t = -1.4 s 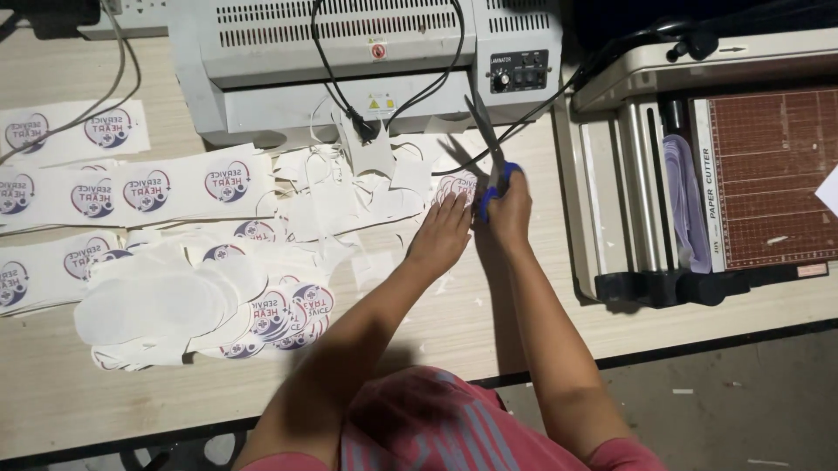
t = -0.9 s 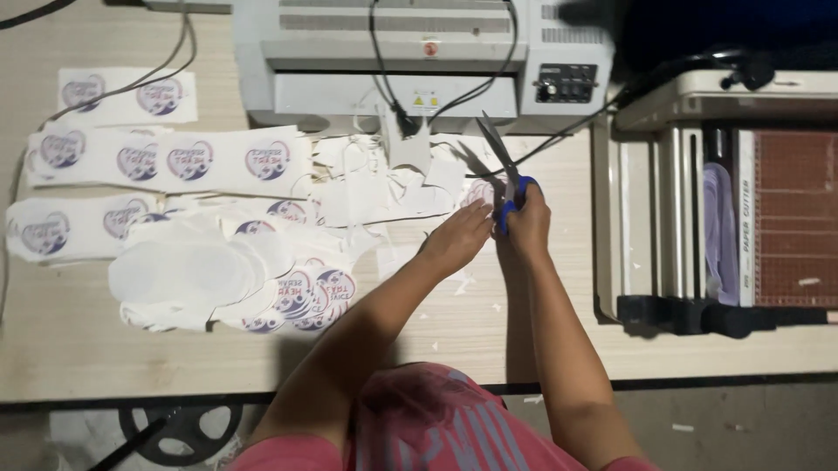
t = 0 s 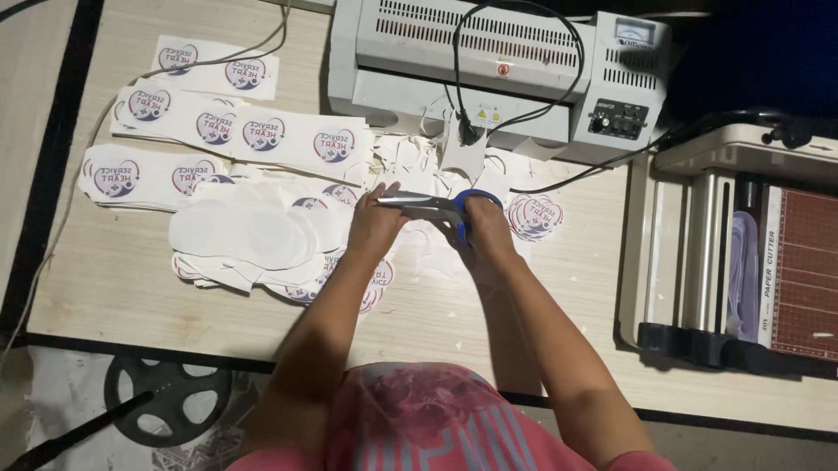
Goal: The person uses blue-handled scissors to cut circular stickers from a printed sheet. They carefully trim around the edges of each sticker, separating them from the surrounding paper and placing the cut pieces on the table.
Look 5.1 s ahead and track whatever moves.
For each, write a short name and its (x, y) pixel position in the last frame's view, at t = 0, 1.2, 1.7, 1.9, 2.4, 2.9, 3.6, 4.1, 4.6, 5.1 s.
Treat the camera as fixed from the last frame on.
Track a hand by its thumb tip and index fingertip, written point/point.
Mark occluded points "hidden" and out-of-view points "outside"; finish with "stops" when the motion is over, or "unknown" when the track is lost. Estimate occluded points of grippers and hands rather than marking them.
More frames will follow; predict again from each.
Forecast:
blue-handled scissors: (445, 205) (449, 210) (472, 187) (468, 192) (485, 193) (500, 160) (531, 142) (548, 148) (419, 230) (427, 226)
white paper strip with heart logos: (426, 213) (426, 217) (437, 210) (437, 209) (442, 203) (445, 223) (460, 207) (409, 157) (420, 112) (416, 116)
left hand: (408, 218)/(405, 199) (407, 218)/(415, 213) (415, 216)/(422, 210) (411, 221)/(421, 214) (406, 202)/(414, 205) (391, 183)/(376, 163) (392, 206)/(398, 196) (363, 175)/(366, 179) (377, 167)/(380, 170) (390, 176)/(392, 174)
right hand: (465, 219)/(467, 207) (469, 231)/(473, 218) (476, 218)/(484, 211) (471, 223)/(477, 210) (476, 215)/(477, 205) (479, 208)/(488, 197) (500, 188)/(510, 176) (509, 165)/(526, 155) (429, 276)/(403, 255) (427, 270)/(409, 249)

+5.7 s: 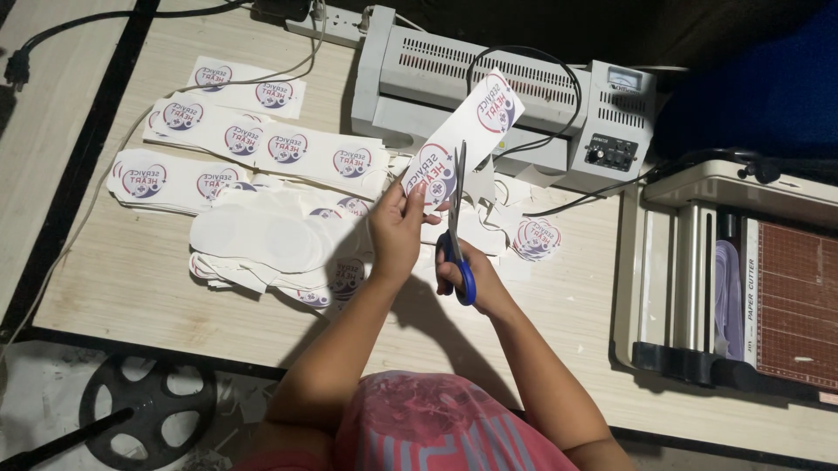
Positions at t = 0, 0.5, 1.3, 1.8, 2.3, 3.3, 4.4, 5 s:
blue-handled scissors: (456, 233) (464, 234) (468, 234) (469, 240) (472, 240) (476, 211) (462, 234) (468, 233)
white paper strip with heart logos: (462, 137) (474, 155) (488, 185) (480, 195) (476, 202) hidden hidden hidden
round heart logo sticker: hidden hidden hidden hidden hidden (436, 230) (434, 174) (432, 176)
left hand: (421, 187)/(422, 165) (426, 191)/(438, 186) (426, 194)/(435, 195) (422, 194)/(426, 199) (419, 196)/(424, 186) (440, 215)/(442, 194) (438, 174)/(439, 162) (434, 176)/(439, 166)
right hand: (442, 268)/(440, 263) (450, 270)/(449, 261) (457, 273)/(456, 263) (459, 281)/(461, 268) (464, 281)/(467, 270) (441, 250)/(446, 249) (467, 278)/(450, 263) (465, 276)/(466, 263)

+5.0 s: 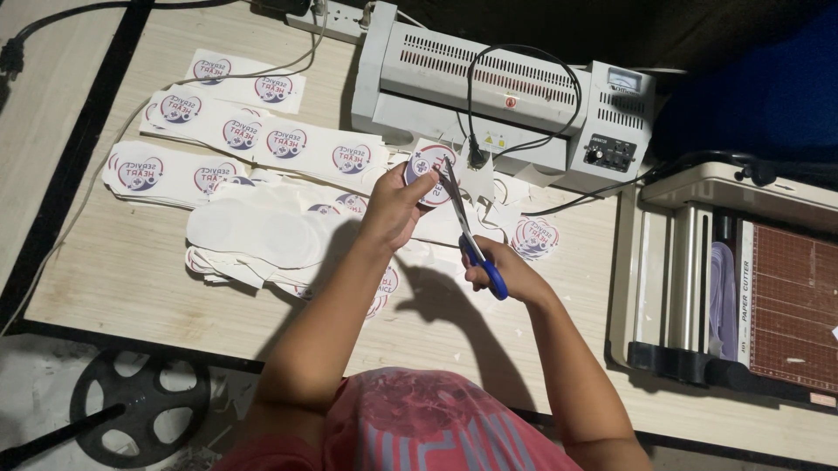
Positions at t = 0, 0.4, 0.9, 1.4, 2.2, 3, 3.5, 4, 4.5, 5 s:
round heart logo sticker: (431, 174) (434, 179) (439, 186) (443, 191) (438, 193) (433, 194) (425, 191) (426, 193) (427, 189) (433, 190)
left hand: (433, 175)/(438, 165) (437, 179)/(442, 169) (440, 187)/(444, 177) (446, 193)/(449, 184) (440, 197)/(445, 186) (438, 197)/(441, 191) (426, 192)/(427, 187) (428, 195)/(423, 181) (427, 189)/(423, 183) (432, 190)/(430, 184)
right hand: (463, 274)/(464, 261) (473, 281)/(459, 263) (474, 276)/(449, 269) (470, 273)/(437, 272) (454, 274)/(448, 267) (469, 279)/(459, 265) (457, 276)/(458, 269) (473, 283)/(452, 268) (467, 283)/(446, 266) (466, 279)/(444, 262)

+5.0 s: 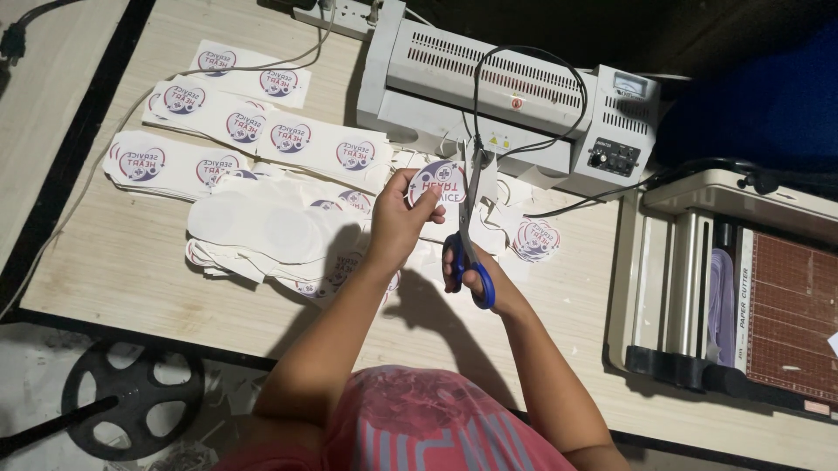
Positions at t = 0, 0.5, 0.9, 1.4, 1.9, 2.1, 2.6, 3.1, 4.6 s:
blue-handled scissors: (466, 233) (465, 231) (466, 234) (466, 238) (469, 239) (470, 240) (474, 254) (475, 246) (600, 242)
round heart logo sticker: (439, 187) (440, 188) (435, 187) (424, 187) (429, 195) (428, 196) (432, 209) (435, 216) (544, 242)
left hand: (438, 187)/(436, 181) (441, 189)/(438, 182) (435, 188)/(432, 179) (422, 186)/(420, 174) (430, 197)/(428, 175) (431, 199)/(430, 172) (433, 202)/(431, 163) (440, 211)/(444, 176) (551, 236)/(549, 226)
right hand: (471, 278)/(448, 260) (467, 273)/(448, 261) (461, 274)/(454, 263) (457, 282)/(458, 267) (467, 284)/(462, 270) (464, 284)/(465, 270) (485, 294)/(464, 283) (489, 295)/(465, 272) (569, 241)/(582, 247)

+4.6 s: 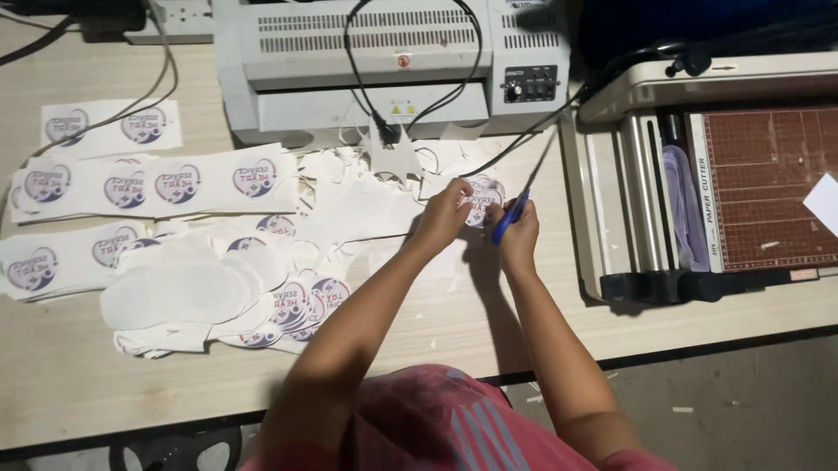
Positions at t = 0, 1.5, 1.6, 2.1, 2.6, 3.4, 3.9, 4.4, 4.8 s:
blue-handled scissors: (524, 196) (498, 164) (502, 163) (518, 177) (426, 216) (437, 207) (482, 187) (510, 163) (446, 165)
white paper strip with heart logos: hidden hidden hidden (336, 176) (350, 195) (394, 255) (391, 189) (413, 183) (336, 173)
left hand: (472, 205)/(468, 193) (431, 198)/(425, 188) (401, 203)/(392, 188) (352, 197)/(349, 200) (334, 212)/(337, 217) (385, 255)/(389, 247) (386, 208)/(394, 202) (361, 194)/(363, 189) (315, 195)/(316, 200)
right hand: (491, 206)/(507, 208) (496, 191)/(508, 179) (498, 189)/(511, 175) (497, 195)/(508, 187) (391, 232)/(394, 229) (409, 224)/(416, 207) (434, 216)/(447, 204) (462, 196)/(477, 181) (400, 203)/(414, 188)

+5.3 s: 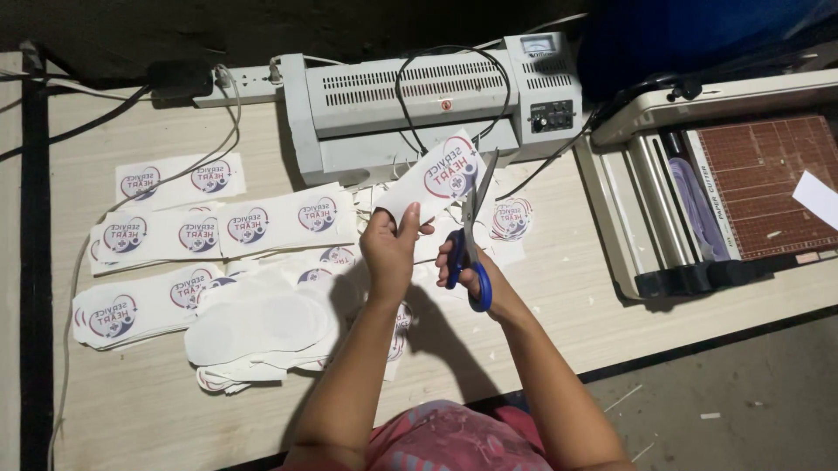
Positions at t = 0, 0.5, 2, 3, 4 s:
blue-handled scissors: (469, 235) (476, 234) (476, 239) (479, 243) (501, 193)
white paper strip with heart logos: (429, 181) (443, 185) (431, 194) (426, 204) (426, 216)
left hand: (416, 207)/(416, 209) (430, 219)/(432, 220) (413, 220)/(417, 221) (404, 220)/(405, 228) (425, 232)/(424, 217)
right hand: (466, 276)/(443, 247) (479, 272)/(443, 239) (469, 274)/(459, 262) (476, 282)/(465, 273) (461, 219)/(458, 207)

